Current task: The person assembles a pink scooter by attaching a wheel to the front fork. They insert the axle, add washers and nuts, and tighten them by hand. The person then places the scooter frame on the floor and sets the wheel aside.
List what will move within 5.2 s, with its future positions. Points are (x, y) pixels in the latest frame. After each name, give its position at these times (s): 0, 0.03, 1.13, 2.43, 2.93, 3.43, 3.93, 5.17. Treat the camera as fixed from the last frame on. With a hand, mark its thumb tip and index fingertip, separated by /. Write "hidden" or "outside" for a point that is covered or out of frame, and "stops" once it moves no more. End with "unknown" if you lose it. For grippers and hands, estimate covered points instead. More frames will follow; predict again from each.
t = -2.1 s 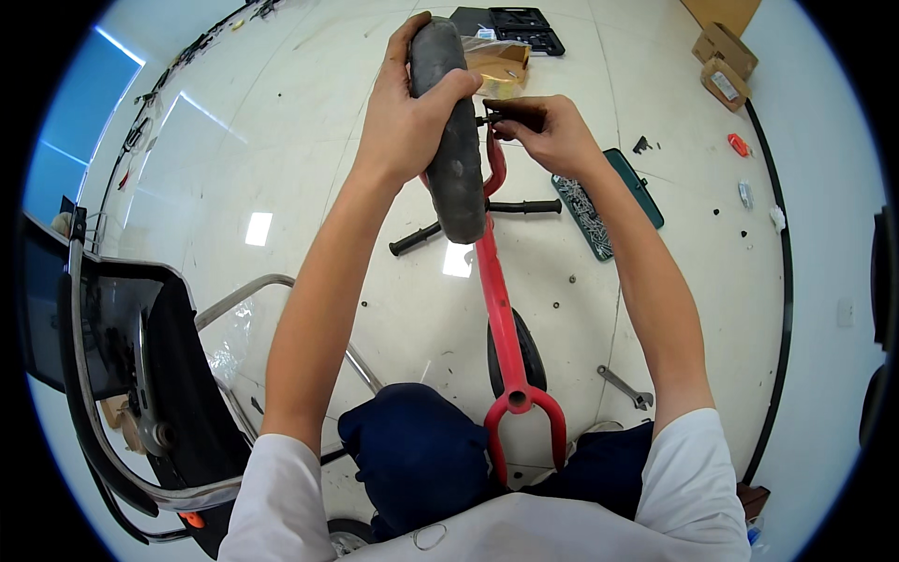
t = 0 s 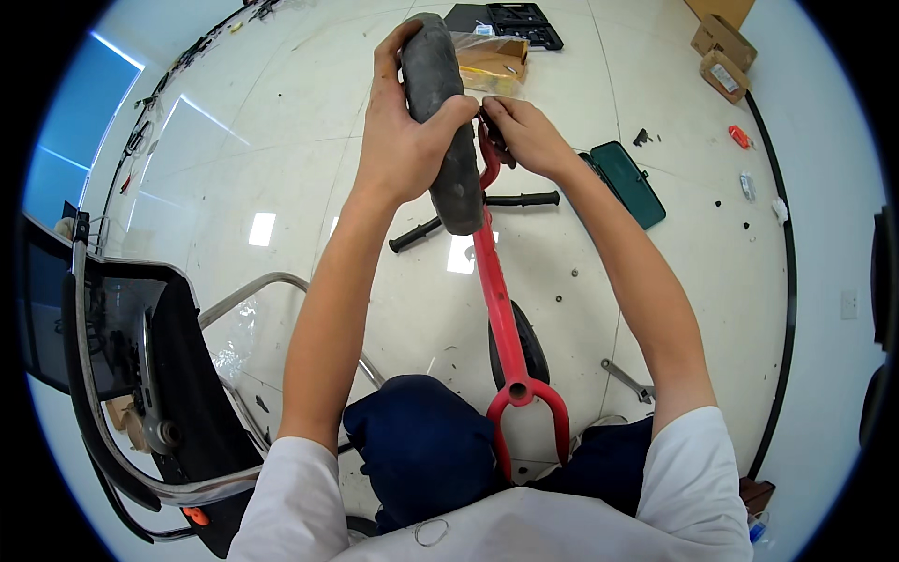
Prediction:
black spoked wheel with rubber tire: (441, 122) (440, 122) (326, 71) (440, 216) stops
pink-red scooter frame with seat and handlebar: (494, 288) (494, 288) (494, 288) (502, 302) (511, 253) outside (473, 446) (736, 367)
left hand: (467, 104)/(416, 29) (467, 105)/(416, 29) (247, 29)/(272, 55) (504, 267)/(490, 273) (503, 251)/(497, 250) outside (502, 419)/(501, 405) (475, 524)/(480, 525)
right hand: (484, 100)/(489, 129) (483, 98)/(488, 131) (545, 87)/(544, 126) (609, 327)/(610, 329) (691, 406)/(675, 415) outside outside (750, 493)/(753, 501)

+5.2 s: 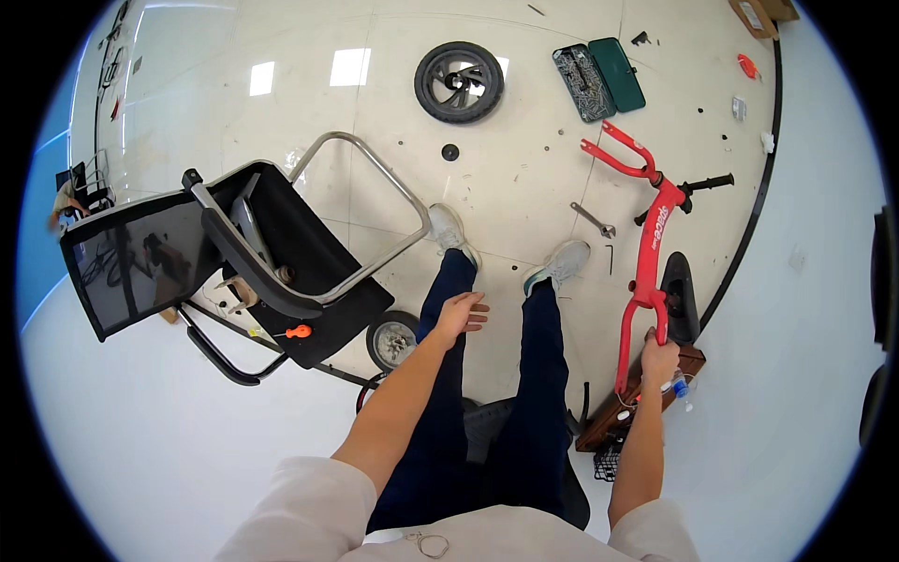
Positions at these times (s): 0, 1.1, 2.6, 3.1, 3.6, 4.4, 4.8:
black spoked wheel with rubber tire: (459, 81) (459, 81) (459, 81) (463, 79) (476, 146) (490, 301) (477, 304)
pink-red scooter frame with seat and handlebar: (653, 236) (587, 223) (558, 224) stops
left hand: (483, 293)/(485, 297) (437, 286)/(438, 287) (506, 269)/(518, 267) (445, 264)/(453, 260) (468, 288)/(471, 280) (486, 300)/(467, 284) (471, 277)/(478, 266)
right hand: (652, 329)/(658, 339) (514, 285)/(513, 294) (506, 265)/(510, 268) (486, 122)/(477, 97) (479, 178)/(488, 156) (531, 317)/(529, 293) (466, 328)/(482, 301)

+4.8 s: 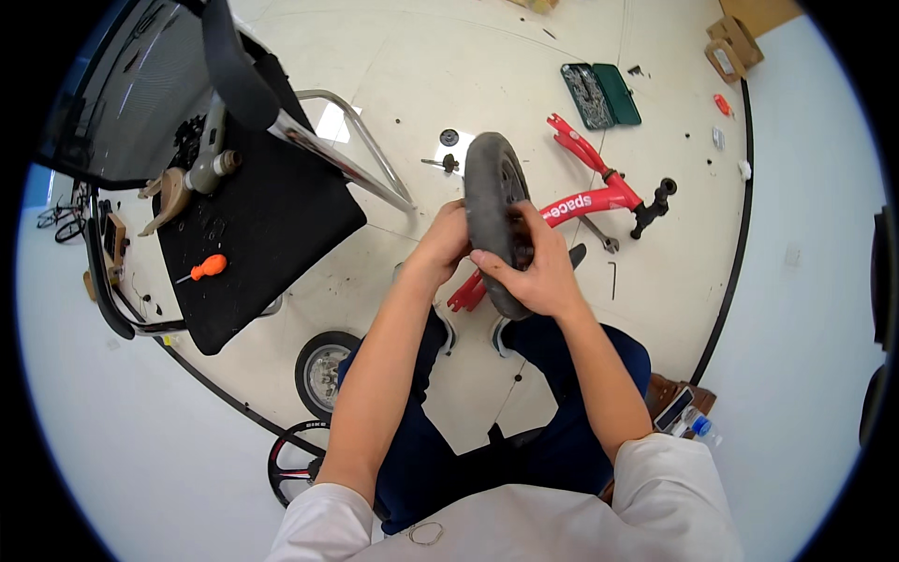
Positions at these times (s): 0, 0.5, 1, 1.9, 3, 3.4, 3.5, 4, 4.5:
black spoked wheel with rubber tire: (499, 222) (499, 215) (490, 226) (519, 236) (550, 199) (554, 193) (554, 194) (547, 198) (551, 216)
left hand: (485, 201)/(489, 205) (489, 206)/(481, 193) (489, 211)/(482, 196) (507, 209)/(504, 222) (525, 187)/(510, 177) (549, 224)/(520, 179) (541, 217)/(519, 186) (522, 186)/(528, 203) (461, 155)/(466, 170)
right hand: (486, 244)/(507, 217) (509, 217)/(502, 219) (509, 214)/(502, 223) (529, 216)/(520, 230) (570, 193)/(554, 194) (584, 189)/(558, 188) (585, 183)/(561, 181) (567, 209)/(557, 178) (553, 226)/(568, 203)

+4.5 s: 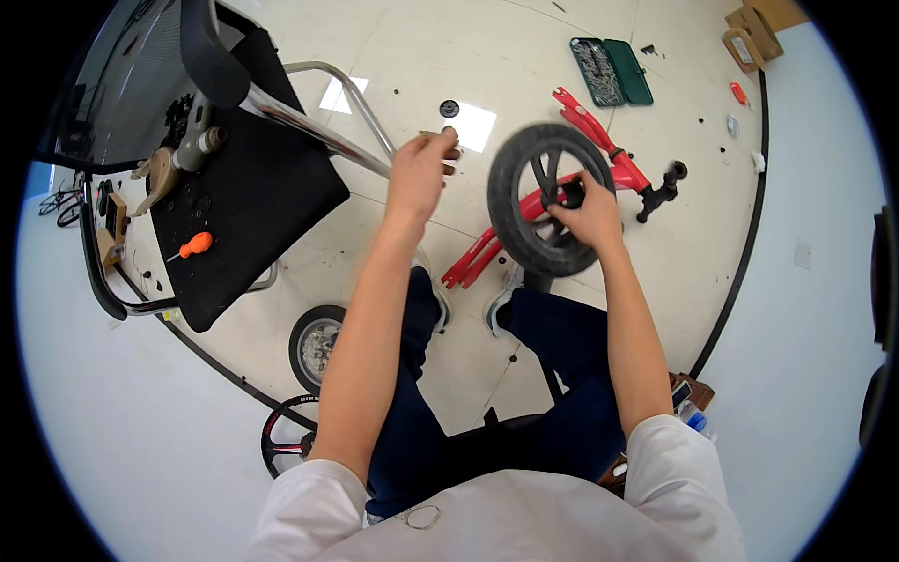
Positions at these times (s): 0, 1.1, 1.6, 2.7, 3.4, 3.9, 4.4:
black spoked wheel with rubber tire: (551, 198) (486, 201) stops
left hand: (452, 131)/(459, 146) (464, 499)/(452, 488) (471, 559)/(469, 550) (511, 560)/(495, 543) (509, 557)/(505, 540) (511, 555)/(495, 544) (510, 549)/(499, 536)
right hand: (552, 208)/(571, 184) (584, 478)/(587, 464) (504, 560)/(510, 548) (514, 551)/(532, 550) (530, 556)/(537, 540) (533, 549)/(543, 531) (540, 545)/(547, 527)

